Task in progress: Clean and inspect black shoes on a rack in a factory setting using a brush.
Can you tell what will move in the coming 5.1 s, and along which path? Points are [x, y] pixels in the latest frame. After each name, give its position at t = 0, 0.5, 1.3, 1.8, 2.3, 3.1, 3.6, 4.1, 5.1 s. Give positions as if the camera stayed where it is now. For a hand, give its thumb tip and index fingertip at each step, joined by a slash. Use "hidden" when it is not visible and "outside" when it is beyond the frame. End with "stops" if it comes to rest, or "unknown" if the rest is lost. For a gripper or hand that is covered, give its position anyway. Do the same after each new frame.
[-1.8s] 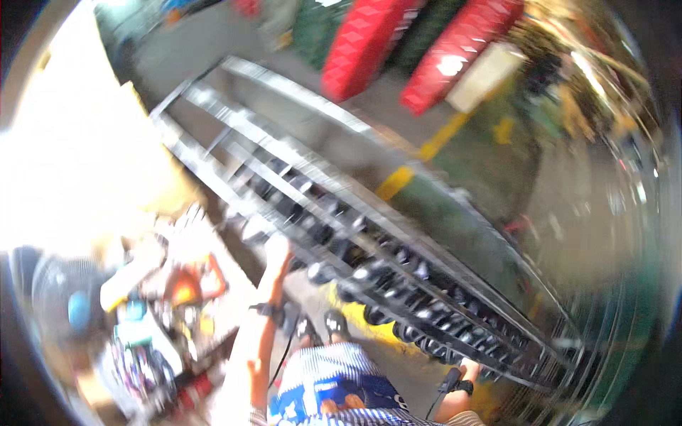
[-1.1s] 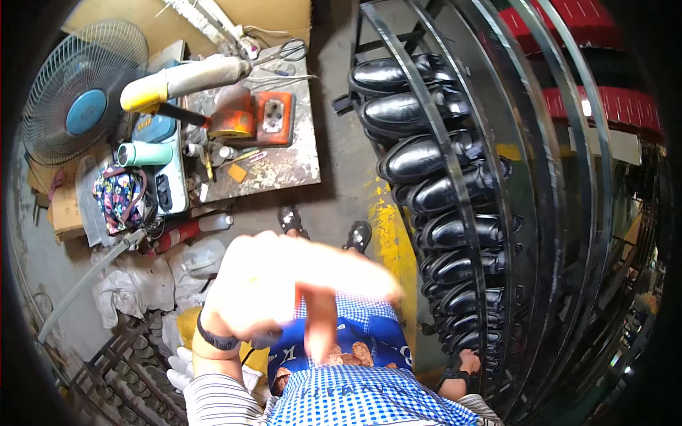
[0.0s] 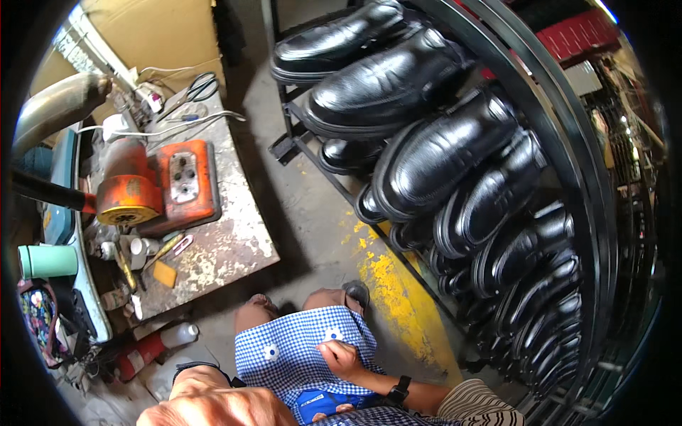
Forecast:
right hand: [324, 348]/[321, 347] [346, 360]/[341, 359] unknown

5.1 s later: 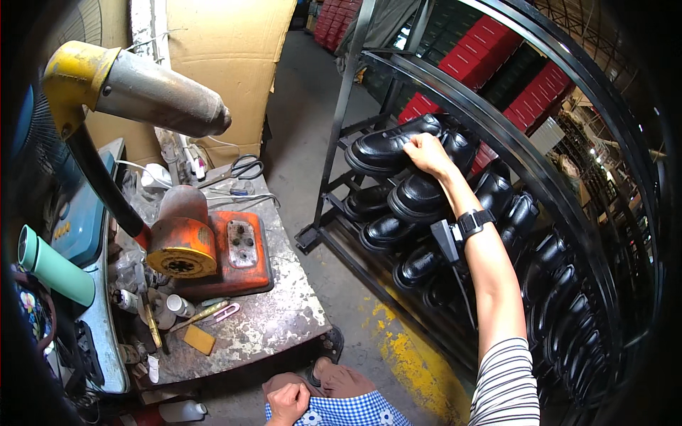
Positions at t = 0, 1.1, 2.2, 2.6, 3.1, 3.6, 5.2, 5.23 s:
black leather shoe: [390, 146] [381, 141] [266, 397] [266, 421] outside outside outside outside
wooden-handled brush: [152, 325] [152, 325] [152, 325] [152, 325] [152, 325] [152, 325] [161, 302] [161, 301]
left hand: [304, 385]/[300, 394] [293, 390]/[289, 399] outside outside outside outside outside outside
right hand: [405, 144]/[412, 150] [368, 157]/[365, 157] [326, 402]/[315, 395] [305, 396]/[301, 356] [312, 410]/[301, 385] [312, 404]/[308, 389] [171, 301]/[180, 295] [173, 301]/[181, 294]

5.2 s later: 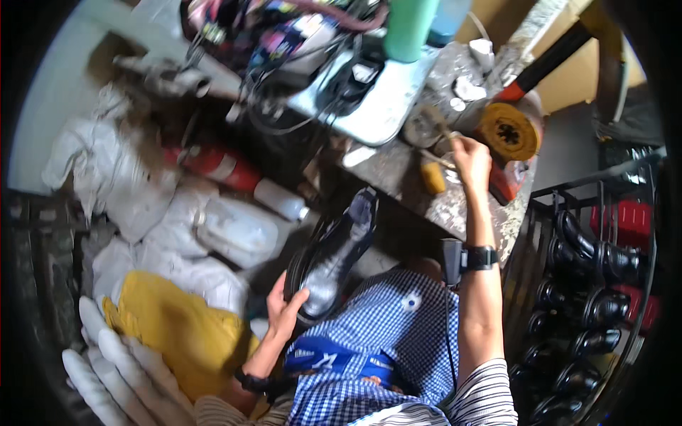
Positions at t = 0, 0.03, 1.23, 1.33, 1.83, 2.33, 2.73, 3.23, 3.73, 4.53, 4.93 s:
black leather shoe: [336, 256] [337, 256] [342, 271] [344, 273] [347, 270] [348, 272] [369, 286] [374, 289] stops
wooden-handled brush: [443, 128] [448, 128] [359, 285] [354, 309] [359, 295] [360, 301] [382, 295] [394, 334] [387, 325] [394, 313] [396, 305]
left hand: [307, 291]/[302, 270] [308, 289]/[303, 269] [310, 302]/[308, 277] [311, 302]/[309, 279] [311, 300]/[309, 278] [319, 303]/[315, 281] [337, 313]/[335, 293] [347, 320]/[341, 298] stops
right hand: [454, 137]/[457, 140] [462, 139]/[463, 141] [397, 300]/[396, 286] [395, 316]/[393, 302] [395, 311]/[394, 297] [392, 323]/[394, 312] [406, 320]/[410, 307] [422, 348]/[422, 338] [408, 349]/[410, 337] [412, 337]/[415, 325] [413, 332]/[416, 320]

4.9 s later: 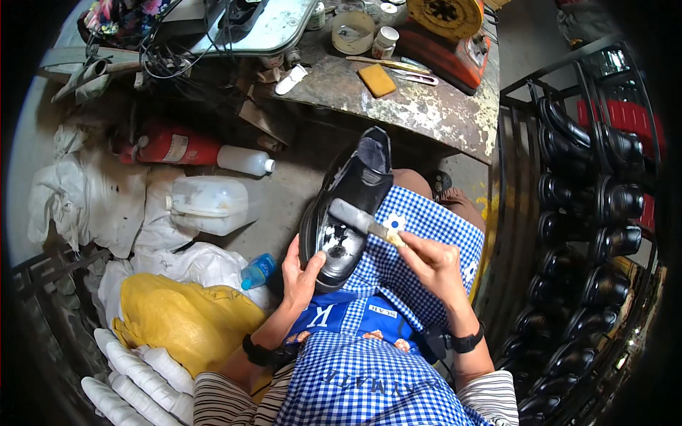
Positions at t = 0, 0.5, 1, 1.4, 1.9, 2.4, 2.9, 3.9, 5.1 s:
black leather shoe: [346, 210] [346, 209] [338, 207] [334, 206] [332, 204] [331, 204] [328, 203] [434, 218] [459, 222]
wooden-handled brush: [369, 224] [370, 229] [384, 228] [382, 204] [381, 205] [391, 223] [443, 199] [511, 210] [450, 258]
left hand: [321, 253]/[313, 231] [321, 250]/[313, 228] [303, 246]/[311, 231] [298, 250]/[308, 236] [297, 251]/[307, 238] [297, 251]/[306, 236] [295, 254]/[305, 234] [435, 219]/[432, 216] [417, 201]/[441, 199]
right hand: [402, 253]/[402, 238] [406, 252]/[406, 239] [414, 250]/[415, 236] [414, 236]/[413, 220] [411, 234]/[412, 221] [417, 243]/[416, 230] [445, 250]/[434, 234] [493, 253]/[496, 221] [468, 298]/[477, 282]

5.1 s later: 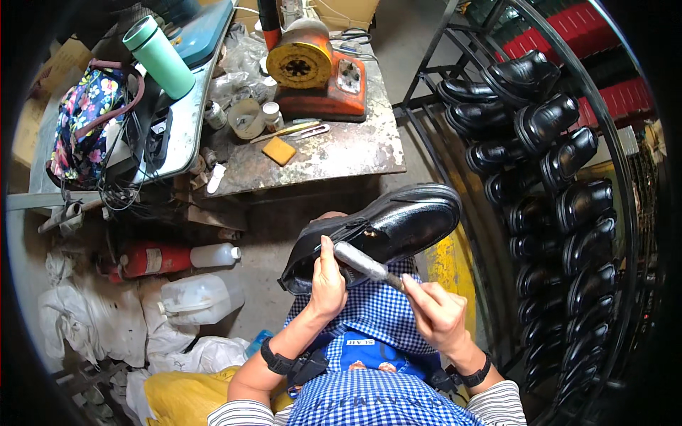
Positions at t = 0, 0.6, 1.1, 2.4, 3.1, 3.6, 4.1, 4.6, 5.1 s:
black leather shoe: [373, 236] [370, 238] [370, 237] [374, 259] [414, 246] [398, 225] [436, 187] [485, 49] [484, 31]
wooden-handled brush: [375, 269] [384, 249] [382, 262] [417, 216] [376, 234] [420, 218] [461, 269] [499, 84] [487, 46]
left hand: [324, 237]/[350, 225] [323, 237]/[351, 226] [320, 231]/[351, 221] [403, 298]/[399, 274] [403, 287]/[402, 267] [396, 263]/[397, 251] [415, 236]/[428, 209] [422, 252]/[428, 243] [407, 250]/[414, 244]
right hand: [414, 295]/[408, 278] [417, 282]/[414, 263] [416, 288]/[414, 269] [406, 270]/[423, 252] [415, 266]/[418, 254] [424, 250]/[440, 255] [457, 277]/[472, 229] [477, 93]/[497, 90] [467, 47]/[465, 53]

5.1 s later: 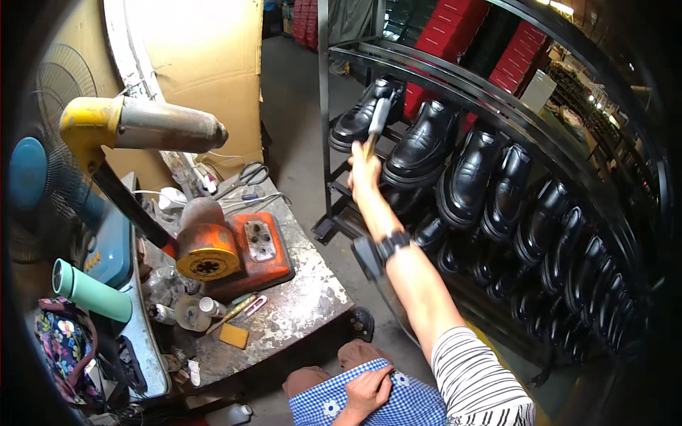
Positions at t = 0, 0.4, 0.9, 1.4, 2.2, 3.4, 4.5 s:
wooden-handled brush: [375, 128] [387, 245] [370, 169] [465, 320] [565, 375] hidden [518, 390]
black leather shoe: hidden hidden hidden [578, 353] [578, 353] hidden [481, 362]
left hand: [386, 375]/[389, 368] [386, 376]/[388, 370] [397, 374]/[401, 371] [382, 376]/[387, 370] [409, 344]/[410, 339] [431, 341]/[429, 336] [467, 393]/[455, 368]
right hand: [355, 143]/[357, 147] [385, 259]/[387, 259] [396, 191]/[397, 178] [471, 318]/[477, 308] [561, 367]/[553, 373] [565, 368]/[565, 367] [501, 408]/[496, 408]

